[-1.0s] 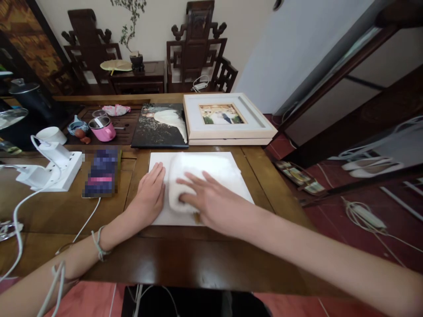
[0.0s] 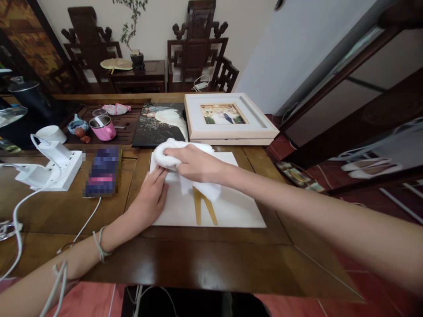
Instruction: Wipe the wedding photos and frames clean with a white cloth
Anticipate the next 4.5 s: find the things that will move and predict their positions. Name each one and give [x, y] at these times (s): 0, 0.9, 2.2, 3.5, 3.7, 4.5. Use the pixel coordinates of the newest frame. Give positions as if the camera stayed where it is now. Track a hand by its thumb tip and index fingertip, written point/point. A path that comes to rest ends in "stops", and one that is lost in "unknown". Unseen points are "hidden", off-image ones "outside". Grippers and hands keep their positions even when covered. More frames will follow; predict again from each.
white fluffy cloth: [188, 164] [253, 206] [238, 168] [230, 188] [246, 225] [229, 235]
right hand: [181, 167]/[170, 169] [287, 227]/[248, 215] [248, 168]/[228, 165] [249, 222]/[209, 216] [276, 263]/[225, 259] [214, 277]/[199, 270]

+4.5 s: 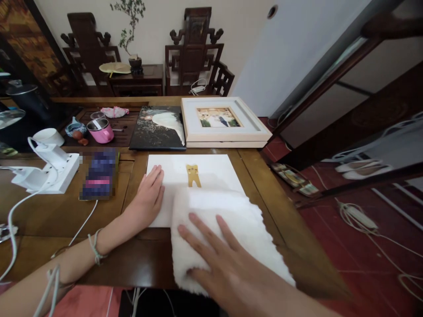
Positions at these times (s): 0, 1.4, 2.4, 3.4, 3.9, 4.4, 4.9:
white fluffy cloth: [223, 236] [195, 165] [179, 191] [191, 164] [241, 197] [227, 157] [254, 226]
left hand: [163, 188]/[167, 172] [162, 188]/[168, 172] [149, 169]/[152, 159] [165, 190]/[169, 174] stops
right hand: [209, 277]/[194, 270] [199, 185]/[176, 183] [172, 229]/[157, 220] [187, 160]/[174, 160] [271, 216]/[239, 207] [235, 160]/[216, 157] [289, 244]/[252, 243]

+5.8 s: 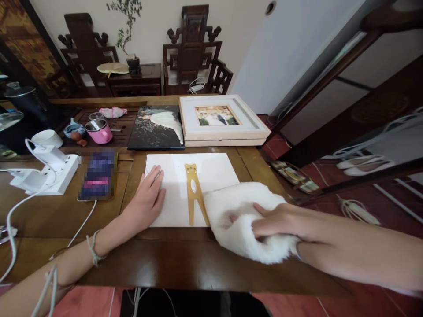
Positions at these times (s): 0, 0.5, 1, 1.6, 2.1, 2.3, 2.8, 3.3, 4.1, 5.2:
white fluffy cloth: [249, 220] [214, 166] [220, 207] [218, 216] [201, 168] [201, 178] [202, 185] [202, 213] [187, 216] hidden
right hand: [291, 243]/[250, 240] [219, 184]/[198, 181] [244, 238]/[205, 235] [222, 247]/[194, 249] [206, 188]/[181, 184] [203, 204]/[179, 200] [205, 207]/[181, 205] [197, 247]/[180, 246] [182, 249]/[167, 247] unknown

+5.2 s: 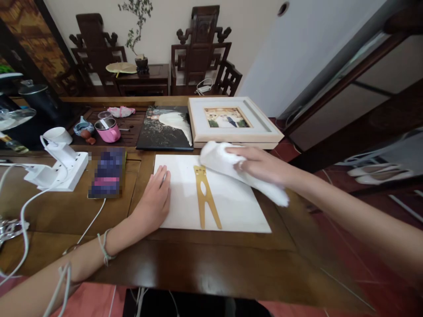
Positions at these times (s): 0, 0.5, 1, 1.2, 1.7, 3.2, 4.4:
white fluffy cloth: hidden [251, 200] [239, 162] [252, 200] hidden [233, 219] [213, 174]

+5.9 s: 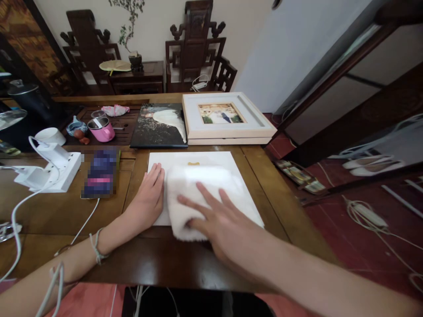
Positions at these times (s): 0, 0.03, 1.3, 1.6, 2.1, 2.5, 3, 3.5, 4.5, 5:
white fluffy cloth: [205, 201] [204, 191] [173, 158] [218, 164] [249, 209] [227, 156] [246, 214] [214, 185] [208, 225] [200, 162]
left hand: [162, 189]/[168, 170] [162, 188]/[168, 170] [163, 184]/[170, 172] [161, 185]/[164, 170] [167, 187]/[166, 169] [169, 189]/[167, 169] [167, 187]/[167, 168] [166, 187]/[166, 168] [162, 189]/[168, 169] [162, 179]/[163, 167]
right hand: [214, 233]/[185, 227] [212, 223]/[183, 215] [166, 166]/[156, 169] [214, 162]/[197, 161] [286, 238]/[252, 232] [244, 172]/[221, 172] [292, 246]/[245, 245] [205, 218]/[182, 208] [203, 259]/[191, 259] [197, 186]/[175, 174]

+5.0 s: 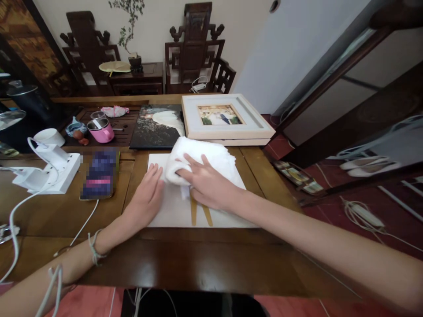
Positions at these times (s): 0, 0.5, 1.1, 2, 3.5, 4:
white fluffy cloth: [200, 164] [208, 227] [173, 160] [233, 174] [253, 218] [223, 168]
left hand: [161, 181]/[163, 168] [167, 184]/[167, 170] [168, 190]/[171, 180] [168, 191]/[169, 174] stops
right hand: [196, 187]/[175, 176] [227, 256]/[199, 265] [183, 176]/[156, 173] [261, 198]/[234, 197] [291, 235]/[255, 241] [227, 187]/[202, 181]

